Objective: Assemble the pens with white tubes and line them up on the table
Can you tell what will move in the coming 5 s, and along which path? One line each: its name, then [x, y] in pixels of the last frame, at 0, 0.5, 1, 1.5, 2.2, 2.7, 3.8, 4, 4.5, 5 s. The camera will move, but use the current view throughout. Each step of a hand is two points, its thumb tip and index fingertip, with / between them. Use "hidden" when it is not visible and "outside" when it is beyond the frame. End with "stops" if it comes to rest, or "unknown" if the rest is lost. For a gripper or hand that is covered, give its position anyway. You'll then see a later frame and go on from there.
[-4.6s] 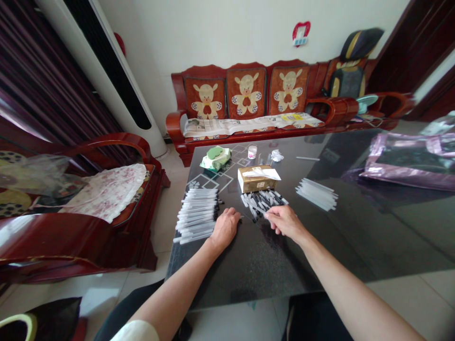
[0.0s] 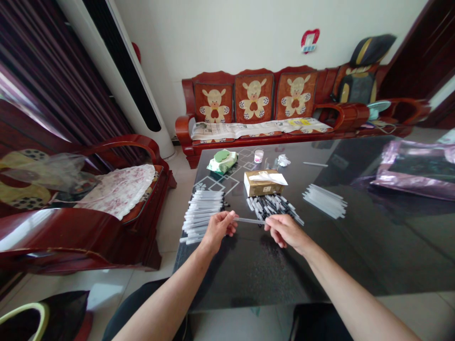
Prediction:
translucent white pen tube: [250, 221] [247, 226] [242, 228] [240, 231] [240, 225] [239, 223] [205, 211] hidden hidden hidden
left hand: [235, 212]/[238, 218] [238, 217]/[241, 220] [236, 215]/[241, 219] [231, 216]/[237, 218] [230, 213]/[237, 212] [228, 214]/[230, 213] [202, 213]/[207, 211] [205, 211]/[210, 206] [250, 242]/[257, 239] [251, 240]/[257, 237]
right hand: [268, 219]/[267, 230] [257, 229]/[256, 236] [252, 235]/[250, 239] [248, 236]/[246, 246] [249, 229]/[246, 238] [256, 225]/[255, 231] [254, 235]/[252, 240] [273, 226]/[271, 230] [287, 229]/[288, 230] [284, 224]/[285, 228]

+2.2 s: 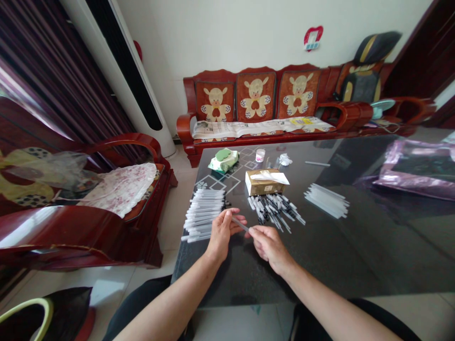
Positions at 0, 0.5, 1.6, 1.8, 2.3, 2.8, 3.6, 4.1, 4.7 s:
translucent white pen tube: [241, 224] [241, 222] [206, 210] hidden hidden hidden hidden hidden hidden
thin pen refill: hidden hidden hidden hidden hidden [285, 223] [245, 232] stops
left hand: [231, 212]/[239, 211] [229, 213]/[231, 212] [203, 212]/[209, 210] [207, 210]/[211, 205] [251, 241]/[258, 238] [252, 239]/[259, 236] [249, 224]/[249, 231] stops
right hand: [251, 228]/[247, 237] [258, 225]/[256, 230] [255, 234]/[253, 239] [274, 225]/[272, 229] [289, 228]/[289, 230] [286, 224]/[286, 227] [327, 207]/[329, 203] [316, 215]/[315, 213] [316, 216]/[317, 215]

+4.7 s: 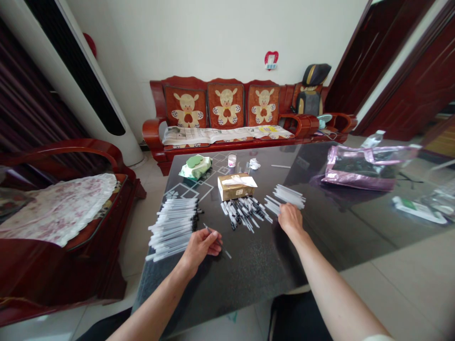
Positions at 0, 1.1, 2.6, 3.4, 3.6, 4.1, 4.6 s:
translucent white pen tube: hidden [231, 250] [197, 220] [218, 231] [219, 234] [221, 235] [223, 236]
thin pen refill: [217, 241] [221, 238] [221, 229] hidden hidden hidden hidden
left hand: [220, 232]/[220, 239] [223, 235]/[228, 240] [194, 216]/[185, 204] [208, 224]/[202, 214] [211, 227]/[204, 216] [212, 228]/[207, 218] [213, 230]/[211, 227]
right hand: [281, 214]/[281, 213] [229, 241]/[229, 246] [241, 235]/[244, 240] [235, 239]/[239, 244] stops

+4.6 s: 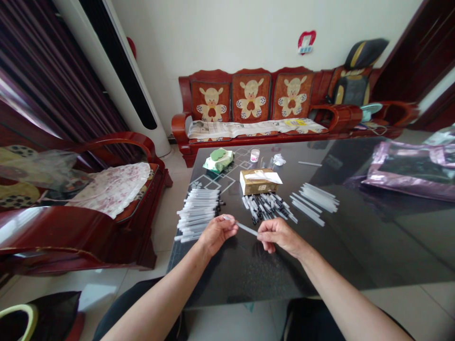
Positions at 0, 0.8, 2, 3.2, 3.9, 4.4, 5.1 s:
left hand: [235, 221]/[233, 219] [250, 239]/[251, 238] [244, 230]/[244, 230] stops
right hand: [258, 236]/[260, 239] [270, 217]/[268, 224] [267, 213]/[261, 203] [267, 211]/[268, 204] [265, 211]/[266, 210] [282, 213]/[278, 211] [261, 213]/[260, 213]

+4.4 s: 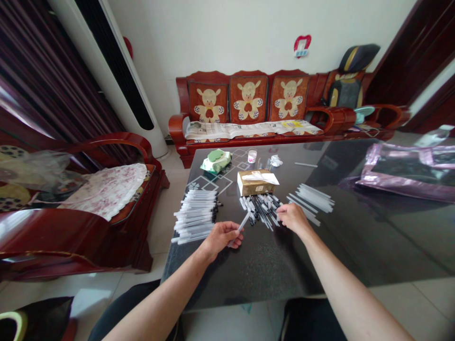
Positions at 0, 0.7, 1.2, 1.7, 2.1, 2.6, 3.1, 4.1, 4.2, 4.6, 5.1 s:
right hand: [279, 214]/[276, 212] [258, 214]/[257, 214] [257, 212]/[254, 212] [260, 216]/[256, 213] [259, 217]/[255, 215] [259, 219]/[254, 215] [258, 219]/[255, 217] [258, 220]/[255, 219] [258, 220]/[255, 219] [258, 220]/[256, 219] [257, 218]/[256, 222]

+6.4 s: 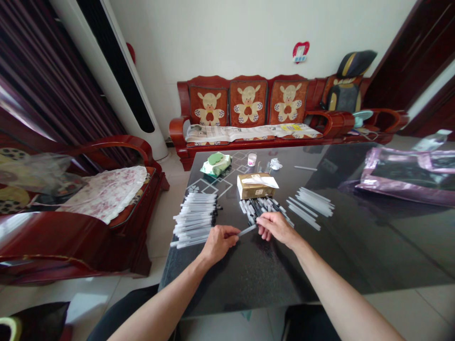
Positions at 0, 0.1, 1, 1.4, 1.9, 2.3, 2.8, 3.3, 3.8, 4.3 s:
translucent white pen tube: [247, 230] [247, 229] [247, 230] [247, 230] [246, 231] [244, 223] [241, 223] [280, 212] [272, 198] [268, 197]
left hand: [237, 239]/[242, 235] [237, 238]/[242, 235] [236, 238]/[242, 234] [236, 239]/[242, 236] [236, 239]/[242, 235] [211, 208]/[215, 210] [224, 218]/[226, 218] [239, 231]/[244, 226] [243, 207]/[244, 203] [241, 208]/[241, 202]
right hand: [257, 221]/[258, 227] [257, 222]/[256, 226] [257, 224]/[256, 226] [256, 224]/[256, 227] [254, 224]/[258, 232] [261, 217]/[262, 225] [258, 218]/[259, 226] [281, 207]/[282, 206] [287, 203]/[289, 201] [288, 202]/[289, 200]

